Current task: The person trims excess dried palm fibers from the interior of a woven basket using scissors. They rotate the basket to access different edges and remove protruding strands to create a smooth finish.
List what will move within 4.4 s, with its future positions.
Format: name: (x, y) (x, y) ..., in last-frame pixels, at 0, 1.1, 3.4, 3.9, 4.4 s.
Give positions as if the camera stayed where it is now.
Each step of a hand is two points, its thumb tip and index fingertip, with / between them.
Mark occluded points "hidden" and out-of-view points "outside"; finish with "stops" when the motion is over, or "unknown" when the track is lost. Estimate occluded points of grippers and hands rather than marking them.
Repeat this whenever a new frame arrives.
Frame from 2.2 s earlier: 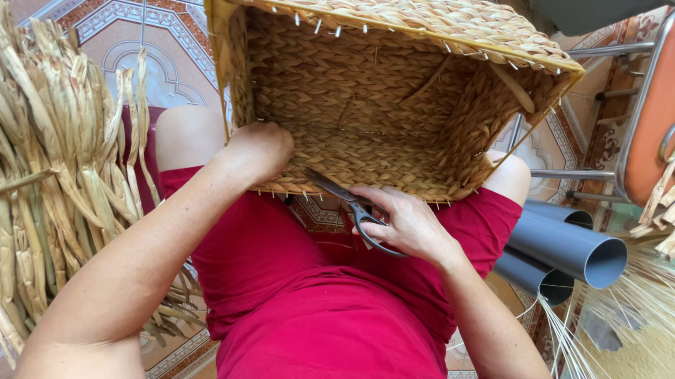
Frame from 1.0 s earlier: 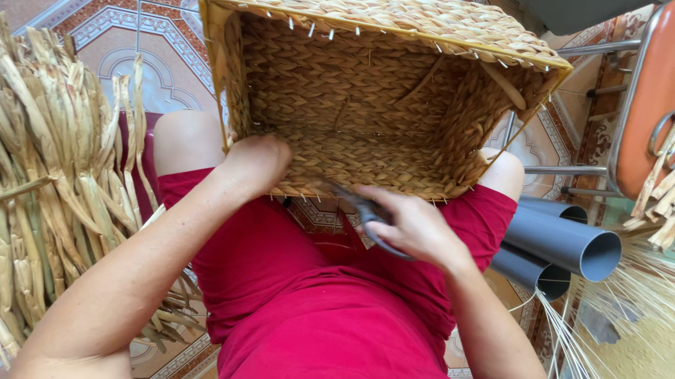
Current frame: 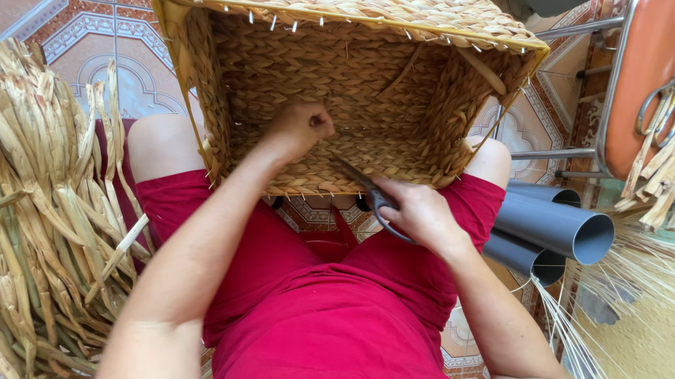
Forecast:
rectangular woven basket: (343, 95) (343, 95) hidden hidden (336, 40)
dark gray-handled scissors: (374, 193) (411, 222) (439, 210) (437, 212) (435, 203)
left hand: (332, 132)/(329, 132) (305, 155)/(304, 155) unknown
right hand: (378, 211)/(376, 178) (416, 245)/(418, 206) (428, 217)/(438, 185) (425, 221)/(434, 190) (423, 216)/(434, 183)

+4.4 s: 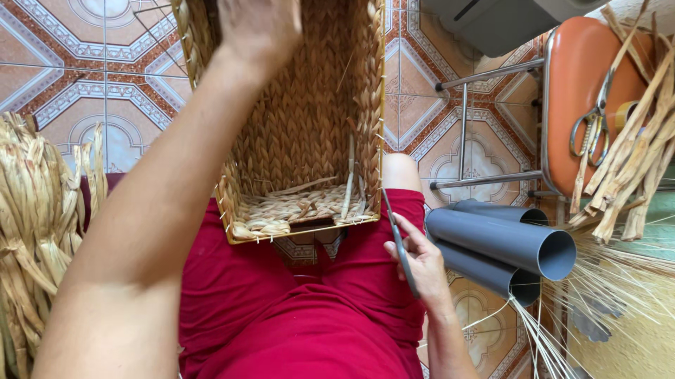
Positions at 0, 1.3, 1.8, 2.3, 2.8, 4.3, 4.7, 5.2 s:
rectangular woven basket: (293, 100) (294, 118) (302, 118) (296, 118) (301, 118) (296, 119) (297, 123) (296, 126)
dark gray-handled scissors: (397, 234) (406, 243) (405, 233) (406, 223) (386, 228) (367, 224) (352, 227) (345, 234)
long pale palm strip: (349, 179) (339, 136) (353, 135) (341, 137) (358, 144) hidden hidden hidden
left hand: outside/(282, 7) (351, 188)/(344, 184) (362, 198)/(358, 195) (338, 197)/(335, 189) (350, 193)/(350, 192) (311, 205)/(305, 202) (307, 201)/(292, 184) (296, 206)/(296, 201)
right hand: (387, 247)/(395, 215) (406, 271)/(407, 228) (408, 262)/(410, 221) (405, 252)/(406, 210) (390, 246)/(383, 214) (371, 256)/(369, 211) (359, 260)/(354, 212) (349, 261)/(344, 221)

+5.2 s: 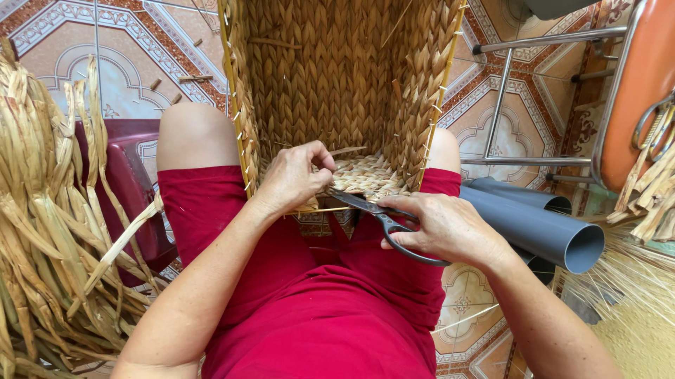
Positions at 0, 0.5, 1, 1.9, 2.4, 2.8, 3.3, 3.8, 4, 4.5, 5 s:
dark gray-handled scissors: (381, 215) (382, 210) (369, 213) (376, 202) (417, 197) (383, 188) (375, 189) (381, 193) (392, 194) (393, 201) (347, 185)
short tan palm strip: (344, 151) (344, 151) (344, 151) (344, 151) (344, 151) (344, 151) (344, 151) (344, 151) (344, 151) (333, 123) (318, 149)
left hand: (325, 175)/(324, 169) (323, 169)/(326, 168) (322, 167)/(326, 167) (343, 167)/(337, 161) (347, 154)/(347, 151) (340, 147)/(335, 143) (354, 165)/(343, 157) (335, 133)/(322, 126) (323, 139)/(325, 133) (306, 126)/(304, 118) (290, 155)/(296, 145)
right hand: (384, 245)/(379, 199) (384, 242)/(384, 197) (379, 231)/(369, 201) (378, 224)/(377, 192) (415, 246)/(425, 179) (382, 216)/(396, 183) (377, 208)/(392, 194) (388, 210)/(386, 190) (397, 212)/(393, 181) (402, 224)/(396, 189) (351, 202)/(349, 172)

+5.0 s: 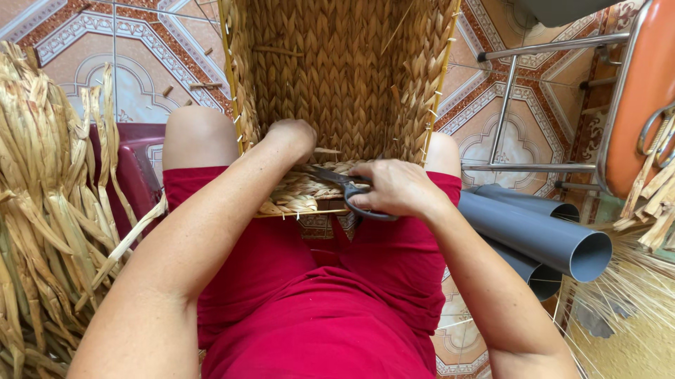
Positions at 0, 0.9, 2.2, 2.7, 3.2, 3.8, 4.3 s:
dark gray-handled scissors: (349, 186) (365, 191) (320, 179) (343, 184) (399, 210) (349, 219) (340, 225)
short tan palm strip: (322, 151) (310, 162) (316, 149) (314, 156) (326, 149) hidden hidden
left hand: (295, 157)/(300, 148) (291, 157)/(294, 152) (293, 156)/(293, 145) (290, 153)/(287, 140) (300, 151)/(301, 146) (285, 183)/(289, 179) (277, 192)/(284, 181)
right hand: (353, 203)/(352, 174) (371, 209)/(370, 181) (326, 193)/(326, 168) (351, 196)/(343, 170) (406, 234)/(400, 200) (362, 244)/(347, 206) (357, 242)/(330, 209)

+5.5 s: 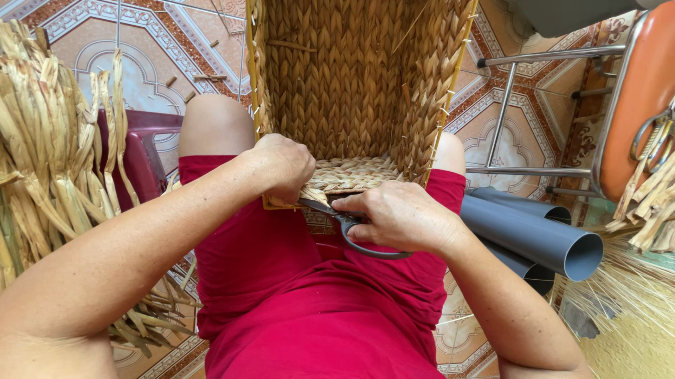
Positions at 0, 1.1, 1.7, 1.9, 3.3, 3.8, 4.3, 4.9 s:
rectangular woven basket: (352, 80) (370, 90) (386, 79) (386, 79) (386, 79) (386, 79) (413, 83) (432, 113)
dark gray-handled scissors: (344, 218) (469, 230) (440, 260) (417, 236) (410, 243) (430, 242) (433, 252) (544, 228)
short tan palm strip: hidden (384, 209) (301, 245) (295, 220) (308, 214) hidden hidden hidden
left hand: (285, 194)/(289, 181) (384, 217)/(387, 182) (338, 232)/(344, 230) (322, 207)/(325, 203) (337, 214)/(335, 216) (330, 224)/(303, 196) (324, 172)/(324, 172) (221, 136)/(231, 135)
right hand: (352, 235)/(334, 204) (464, 256)/(470, 214) (448, 288)/(435, 244) (422, 269)/(408, 229) (415, 267)/(399, 230) (433, 269)/(424, 230) (433, 276)/(426, 234) (548, 258)/(534, 210)

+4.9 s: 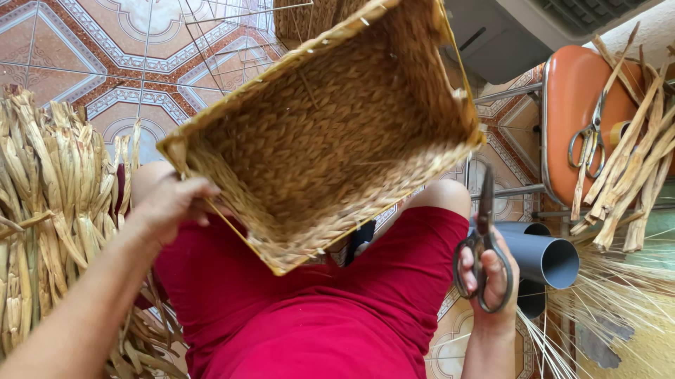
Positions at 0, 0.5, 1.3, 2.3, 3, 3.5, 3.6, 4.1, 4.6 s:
rectangular woven basket: (327, 137) (312, 121) (310, 137) (299, 127) (297, 141) (298, 132) (296, 132) (294, 133) (295, 121)
dark gray-handled scissors: (483, 234) (449, 192) (436, 198) (432, 226) (418, 229) (380, 203) (374, 201) (380, 203) (400, 212)
thin palm fiber: (374, 162) (374, 162) (374, 162) (374, 162) (374, 162) (374, 162) (374, 162) (374, 162) (352, 178)
left hand: (213, 185)/(221, 186) (210, 128)/(214, 126) (209, 136)/(206, 122) (354, 229)/(387, 204) (365, 191)/(364, 188) (354, 186)/(352, 185) (354, 186)/(352, 185) (349, 166)/(349, 164) (349, 183)/(348, 183)
right hand: (487, 258)/(476, 222) (448, 197)/(446, 181) (429, 200)/(428, 206) (420, 241)/(432, 213) (407, 244)/(418, 213) (373, 219)/(383, 193) (369, 216)/(380, 193) (381, 210)/(381, 195) (398, 233)/(400, 202)

